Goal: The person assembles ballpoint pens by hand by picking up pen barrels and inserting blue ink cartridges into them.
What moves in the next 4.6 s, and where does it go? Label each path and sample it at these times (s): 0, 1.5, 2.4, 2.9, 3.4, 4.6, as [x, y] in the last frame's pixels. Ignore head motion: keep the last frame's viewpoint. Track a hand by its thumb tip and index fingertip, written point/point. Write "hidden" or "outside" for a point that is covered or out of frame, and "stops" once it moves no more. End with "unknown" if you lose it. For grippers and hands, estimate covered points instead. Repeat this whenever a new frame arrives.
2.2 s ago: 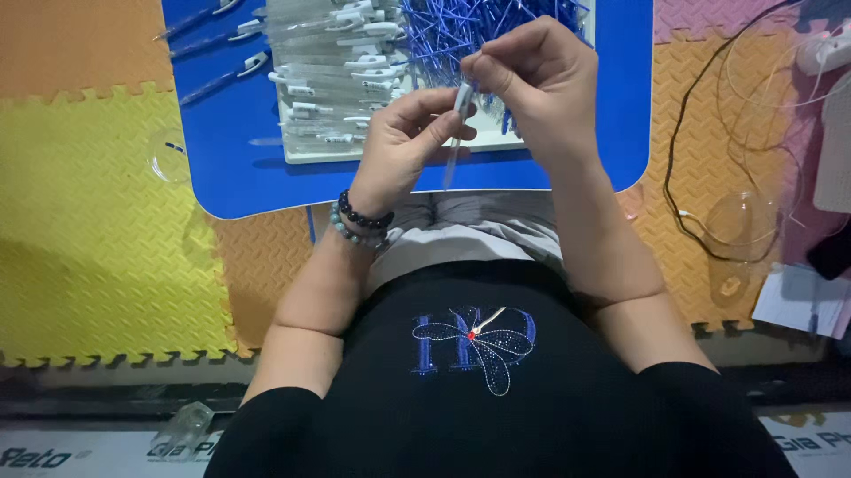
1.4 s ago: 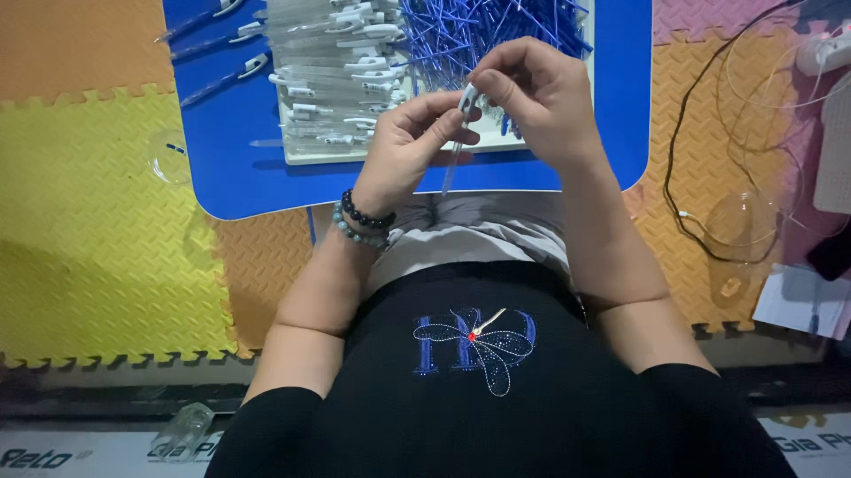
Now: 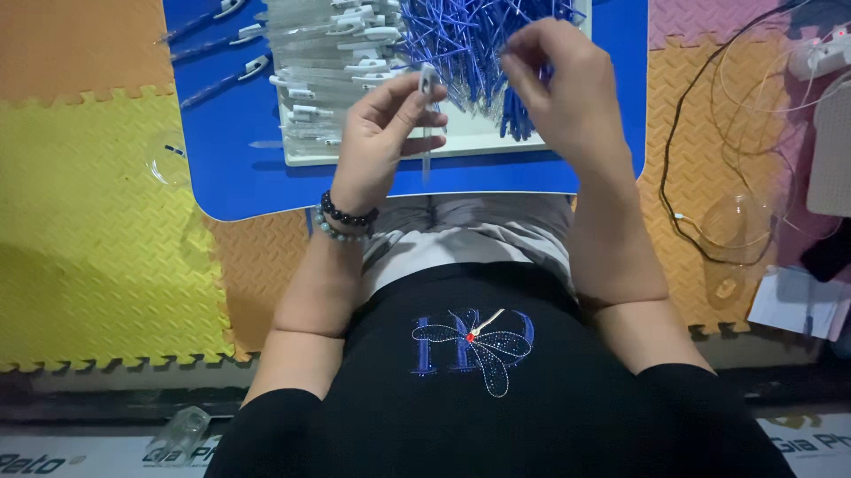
clear pen barrel with white clip: [427, 123] [440, 130] [429, 121] [405, 112] [418, 116] [446, 128]
thin blue ink cartridge: [504, 53] [461, 60] hidden hidden hidden hidden
blue plastic pen insert: hidden hidden hidden hidden [496, 75] [468, 88]
left hand: [423, 98]/[434, 79] [439, 111]/[451, 91] [431, 100]/[440, 82] [399, 87]/[404, 66] [415, 92]/[418, 74] [447, 109]/[454, 88]
right hand: [507, 57]/[509, 53] [477, 60]/[467, 44] [465, 56]/[459, 41] [521, 61]/[521, 56] [502, 84]/[504, 78] [471, 87]/[479, 39]

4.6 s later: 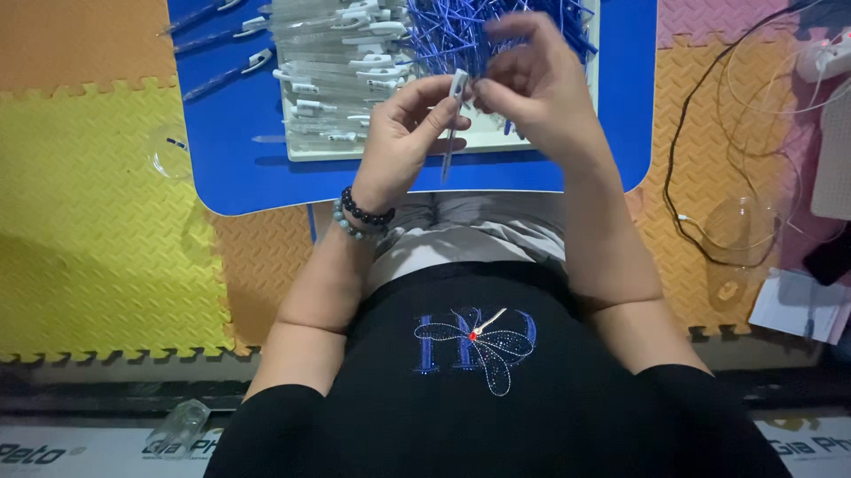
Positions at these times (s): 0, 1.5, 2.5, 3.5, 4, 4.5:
clear pen barrel with white clip: [452, 125] [457, 140] [456, 143] [456, 157] [436, 136] [227, 103]
blue plastic pen insert: [476, 85] [489, 65] [473, 76] hidden hidden hidden
left hand: [454, 106]/[462, 84] [463, 119]/[468, 98] [459, 116]/[471, 100] [460, 125]/[467, 113] [445, 118]/[451, 101] [240, 98]/[248, 87]
right hand: [478, 84]/[488, 34] [493, 58]/[477, 34] [475, 70]/[476, 66] [474, 85]/[483, 84] [478, 73]/[469, 54] [533, 45]/[530, 41]

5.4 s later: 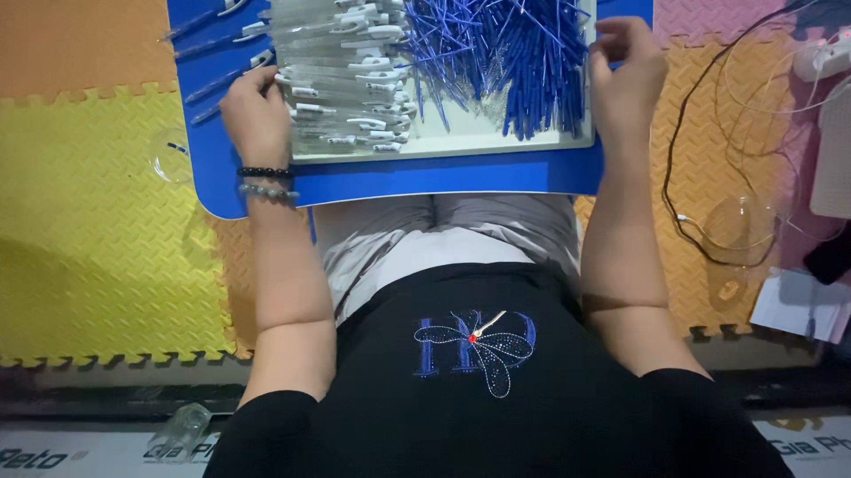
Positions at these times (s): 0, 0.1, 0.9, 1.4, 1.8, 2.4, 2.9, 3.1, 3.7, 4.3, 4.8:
clear pen barrel with white clip: hidden hidden hidden hidden hidden [378, 139] [376, 141] [397, 127] [457, 133] [452, 125] [439, 115]
white tray of pen parts: [435, 72] [434, 71] [433, 71] [439, 62] [450, 62] [451, 69] stops
left hand: [268, 89]/[278, 69] [270, 91]/[283, 71] [267, 93]/[278, 74] [269, 90]/[279, 75] [379, 118]/[387, 105] [403, 150]/[401, 134] [390, 145]/[387, 140] [411, 127]/[407, 115] [467, 122]/[475, 99] [455, 118]/[463, 92] [437, 104]/[442, 76]
right hand: [600, 42]/[594, 27] [586, 43]/[581, 26] [582, 13]/[583, 17] outside/[611, 6] outside [484, 109]/[498, 101] [500, 103]/[504, 99] [502, 83]/[500, 75] [502, 70]/[507, 75] [476, 89]/[468, 82] [463, 101]/[464, 90]

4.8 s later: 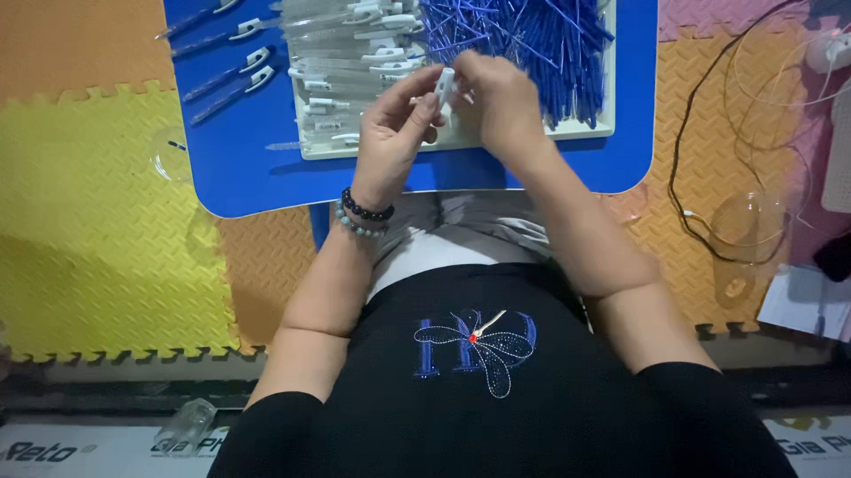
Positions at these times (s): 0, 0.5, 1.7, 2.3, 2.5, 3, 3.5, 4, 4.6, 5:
thin blue ink cartridge: hidden [483, 86] [479, 46] hidden hidden hidden hidden hidden hidden hidden
left hand: [435, 100]/[440, 71] [434, 101]/[446, 75] [451, 109]/[464, 83] [445, 105]/[455, 79] [447, 103]/[459, 80] [452, 107]/[463, 81] [445, 103]/[455, 78] [434, 96]/[442, 73] [439, 99]/[446, 74] [444, 97]/[450, 72]
right hand: [464, 96]/[464, 85] [519, 102]/[492, 78] [470, 55]/[492, 2] [501, 33]/[498, 23] [487, 42]/[476, 32] [472, 54]/[469, 59] [528, 27]/[522, 30] [529, 44]/[529, 47] [491, 44]/[510, 46] [529, 57]/[529, 41]

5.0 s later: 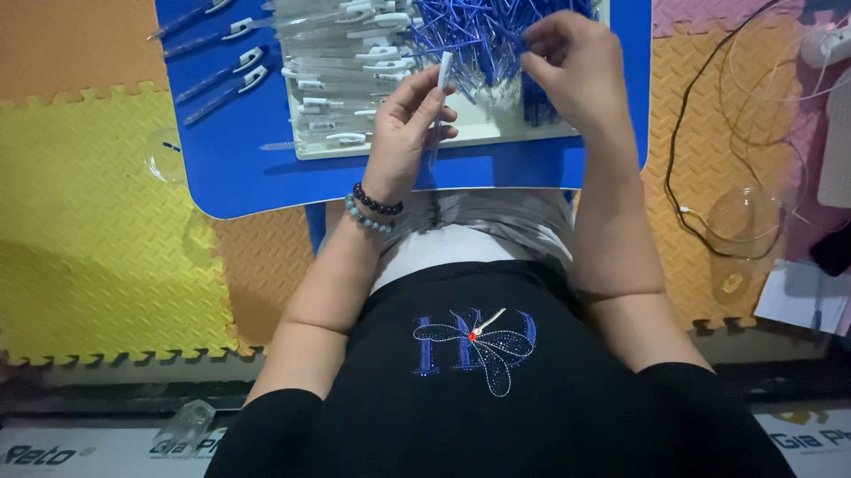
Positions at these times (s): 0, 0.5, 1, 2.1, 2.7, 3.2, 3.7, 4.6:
clear pen barrel with white clip: [437, 110] [442, 108] [439, 107] [458, 124] [459, 124] [462, 122] [465, 123] [461, 129]
blue plastic pen insert: [516, 40] [465, 91] [459, 89] [489, 59] [481, 60] [478, 59] [480, 61] [471, 58]
left hand: [439, 95]/[445, 70] [442, 97]/[447, 71] [439, 96]/[441, 64] [459, 117]/[471, 89] [458, 117]/[474, 93] [460, 117]/[473, 93] [461, 119]/[474, 91] [460, 115]/[468, 86]
right hand: [524, 54]/[524, 38] [476, 100]/[474, 89] [465, 101]/[468, 76] [485, 41]/[507, 20] [487, 49]/[478, 30] [486, 44]/[469, 32] [472, 53]/[479, 31] [478, 39]/[473, 34]

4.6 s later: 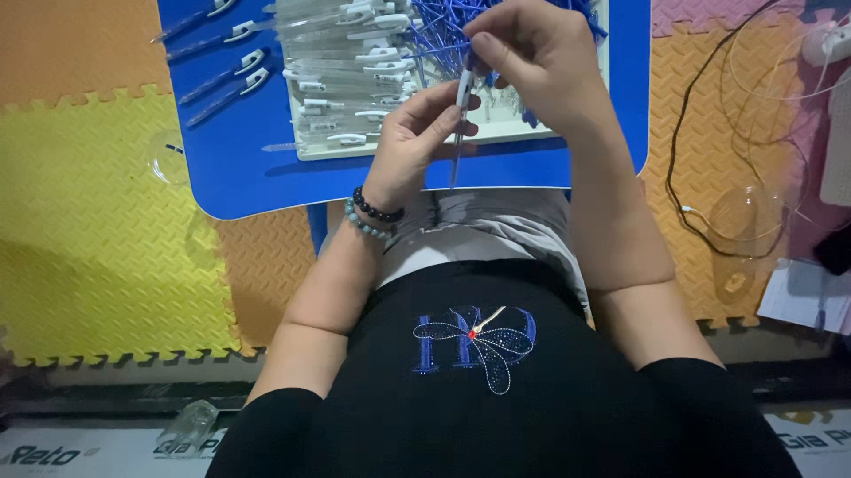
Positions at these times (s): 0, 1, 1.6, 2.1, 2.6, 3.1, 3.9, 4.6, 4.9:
clear pen barrel with white clip: [459, 127] [450, 135] [255, 71] [252, 112] stops
clear pen barrel with white clip: [314, 142] [314, 142] [314, 142] [314, 142] [320, 143] [415, 82] [463, 100] [451, 75] [449, 74]
left hand: [459, 115]/[467, 86] [452, 114]/[462, 89] [261, 62]/[254, 38] [273, 116]/[267, 89] [320, 150]/[313, 146] [404, 105]/[416, 96] [449, 119]/[462, 100] [442, 102]/[453, 74] [443, 105]/[451, 74]
right hand: [476, 39]/[470, 34] [466, 61]/[461, 60] [516, 39]/[513, 34] [527, 44]/[524, 40] [536, 41]/[533, 40] [489, 103]/[491, 103] [486, 41]/[493, 30] [507, 70]/[492, 60] [499, 66]/[490, 67]

